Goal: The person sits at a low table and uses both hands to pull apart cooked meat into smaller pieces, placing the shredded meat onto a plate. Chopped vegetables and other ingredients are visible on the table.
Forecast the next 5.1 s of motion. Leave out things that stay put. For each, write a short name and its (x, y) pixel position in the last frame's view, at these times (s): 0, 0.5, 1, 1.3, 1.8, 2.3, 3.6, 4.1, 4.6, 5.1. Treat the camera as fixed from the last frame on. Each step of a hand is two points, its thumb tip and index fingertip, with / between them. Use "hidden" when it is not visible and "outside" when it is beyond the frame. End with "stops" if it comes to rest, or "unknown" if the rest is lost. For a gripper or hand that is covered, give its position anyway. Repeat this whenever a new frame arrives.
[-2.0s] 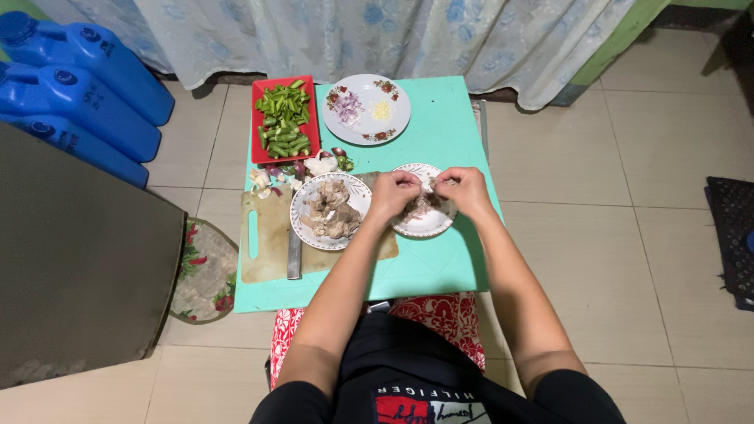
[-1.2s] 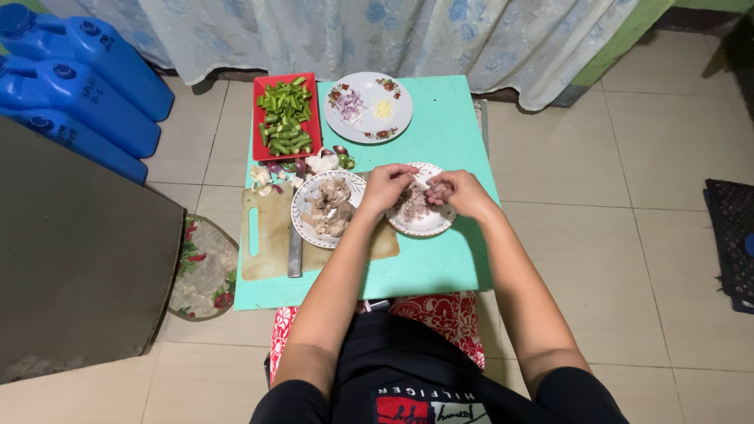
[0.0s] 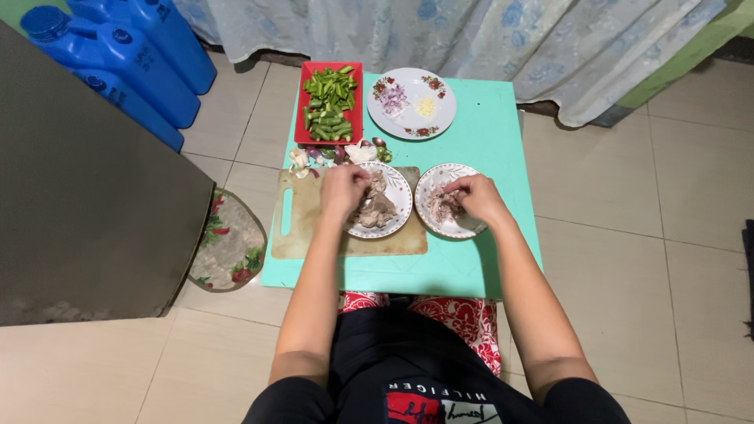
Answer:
left hand: (367, 179)/(366, 175) (376, 184)/(377, 182) (340, 178)/(346, 177) (399, 181)/(407, 175) (425, 195)/(426, 194) (446, 197)/(445, 191) (452, 185)/(455, 180) (438, 186)/(448, 186) (429, 175)/(435, 171) (457, 188)/(454, 184)
right hand: (461, 195)/(448, 190) (450, 191)/(445, 185) (455, 189)/(448, 185) (442, 204)/(445, 188) (466, 189)/(458, 185) (472, 191)/(466, 187) (466, 189)/(464, 182) (481, 195)/(466, 185) (450, 203)/(451, 200) (463, 184)/(460, 183)

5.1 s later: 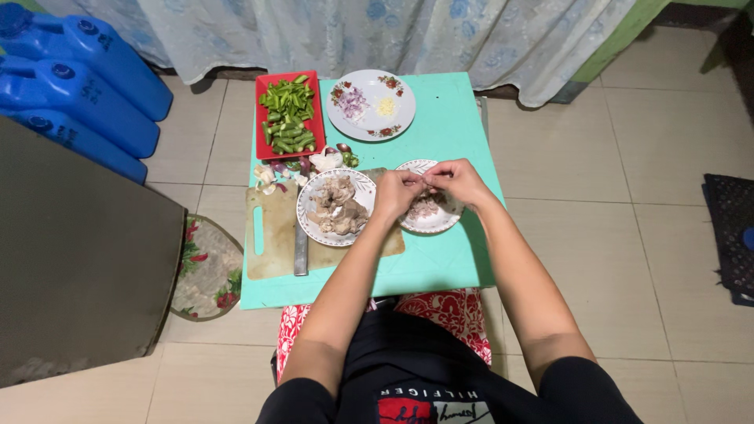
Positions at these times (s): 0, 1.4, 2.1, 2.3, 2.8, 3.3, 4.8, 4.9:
thin strip of cooked meat: hidden hidden (321, 180) (326, 182) (325, 182) (327, 185) (386, 179) (398, 180)
left hand: (423, 185)/(420, 181) (303, 190)/(304, 185) (312, 192)/(309, 182) (323, 193)/(321, 181) (325, 189)/(328, 182) (326, 194)/(322, 185) (379, 180)/(380, 174) (390, 179)/(391, 173)
right hand: (429, 180)/(426, 180) (357, 183)/(352, 177) (327, 187)/(328, 176) (331, 187)/(330, 179) (329, 187)/(327, 174) (330, 186)/(329, 172) (391, 181)/(390, 177) (403, 178)/(403, 176)

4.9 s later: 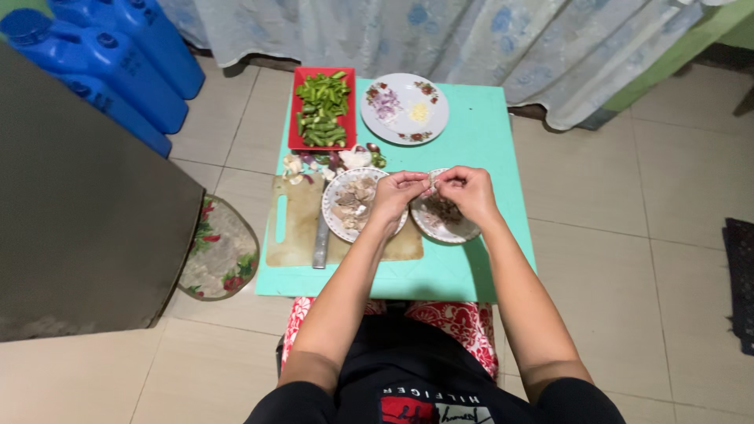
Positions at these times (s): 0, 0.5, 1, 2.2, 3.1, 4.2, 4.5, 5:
thin strip of cooked meat: (432, 184) (453, 189) (455, 192) (422, 205) (414, 198) (455, 188) (455, 191) (460, 193)
left hand: (425, 183)/(426, 176) (450, 192)/(451, 185) (450, 193)/(451, 182) (429, 203)/(425, 193) (415, 196)/(413, 185) (451, 189)/(450, 185) (452, 193)/(450, 192) (459, 198)/(458, 189)
right hand: (439, 183)/(439, 181) (461, 198)/(458, 187) (466, 195)/(463, 189) (404, 168)/(395, 167) (417, 169)/(407, 169) (465, 195)/(460, 188) stops

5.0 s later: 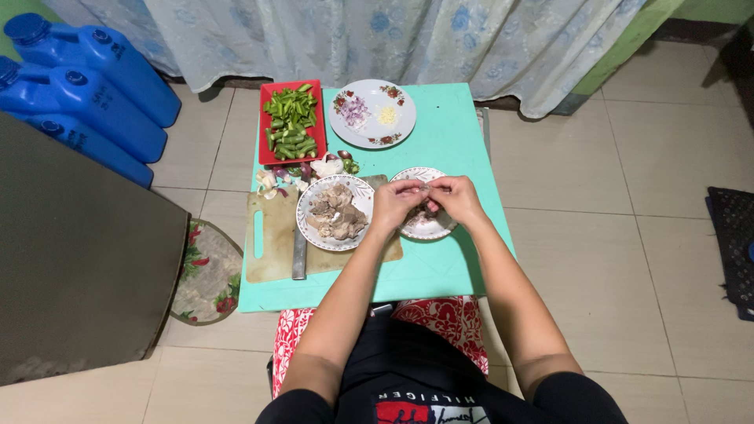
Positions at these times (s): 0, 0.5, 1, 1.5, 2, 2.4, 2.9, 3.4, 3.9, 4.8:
pale chunk of cooked meat: (338, 196) (338, 196) (338, 196) (338, 196) (338, 196) (330, 197) (327, 198) (325, 196) (323, 195) (304, 190)
left hand: (424, 194)/(423, 186) (421, 191)/(420, 188) (412, 191)/(413, 188) (402, 192)/(412, 185) (318, 195)/(315, 191) (300, 207)/(302, 201) (327, 209)/(321, 198) (326, 205)/(318, 191) (319, 213)/(320, 196) (308, 200)/(301, 187)
right hand: (429, 190)/(424, 189) (429, 190)/(426, 185) (437, 188)/(432, 182) (440, 186)/(433, 181) (361, 194)/(355, 190) (332, 202)/(324, 194) (335, 200)/(331, 187) (331, 203)/(329, 189) (332, 190)/(321, 178) (313, 189)/(308, 177)

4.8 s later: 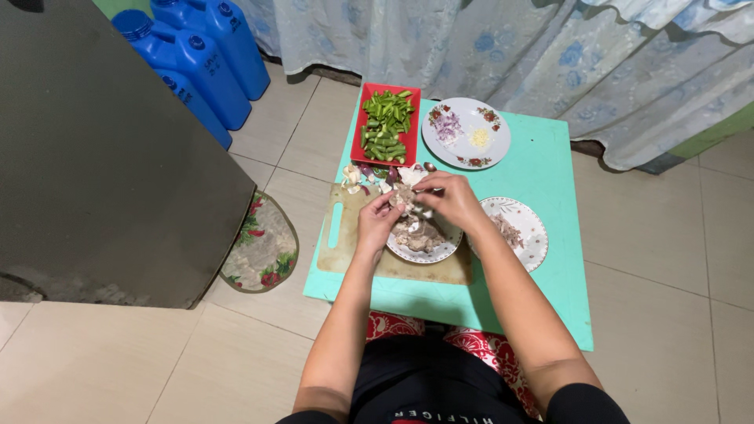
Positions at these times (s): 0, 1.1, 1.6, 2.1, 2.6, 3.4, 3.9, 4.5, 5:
pale chunk of cooked meat: (404, 197) (413, 203) (457, 201) (504, 220) (513, 225) (516, 229) (517, 231) stops
left hand: (402, 207)/(396, 192) (409, 209)/(406, 195) (443, 205)/(443, 193) (505, 225)/(501, 217) (508, 223)/(508, 223) (511, 230)/(511, 230) (513, 231)/(514, 231) (512, 229)/(511, 226) (519, 229)/(520, 231)
right hand: (419, 199)/(417, 187) (439, 183)/(435, 179) (460, 205)/(456, 191) (510, 225)/(510, 220) (526, 229)/(522, 221) (524, 232)/(522, 227) stops

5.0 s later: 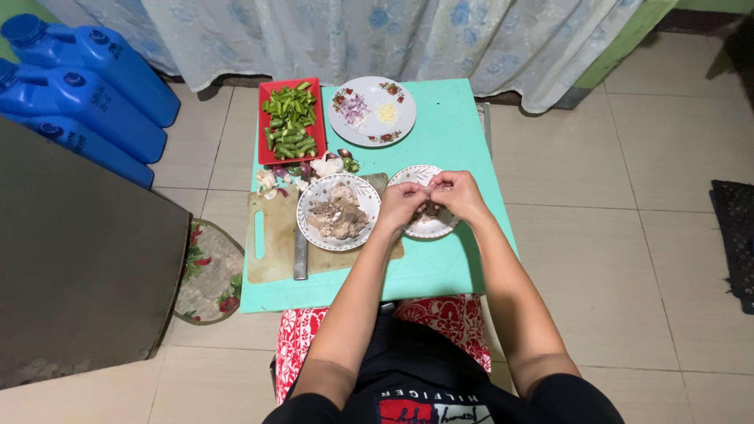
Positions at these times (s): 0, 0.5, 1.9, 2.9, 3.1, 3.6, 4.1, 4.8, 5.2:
left hand: (426, 192)/(428, 194) (424, 192)/(422, 190) (418, 191)/(418, 187) (428, 188)/(429, 179) (431, 193)/(427, 180) (427, 183)/(426, 179) (425, 189)/(426, 187) (429, 190)/(426, 185) (418, 185)/(417, 181)
right hand: (431, 194)/(430, 190) (431, 192)/(427, 189) (426, 192)/(424, 189) (433, 183)/(431, 176) (437, 172)/(427, 169) (433, 184)/(430, 178) (435, 179)/(433, 178) stops

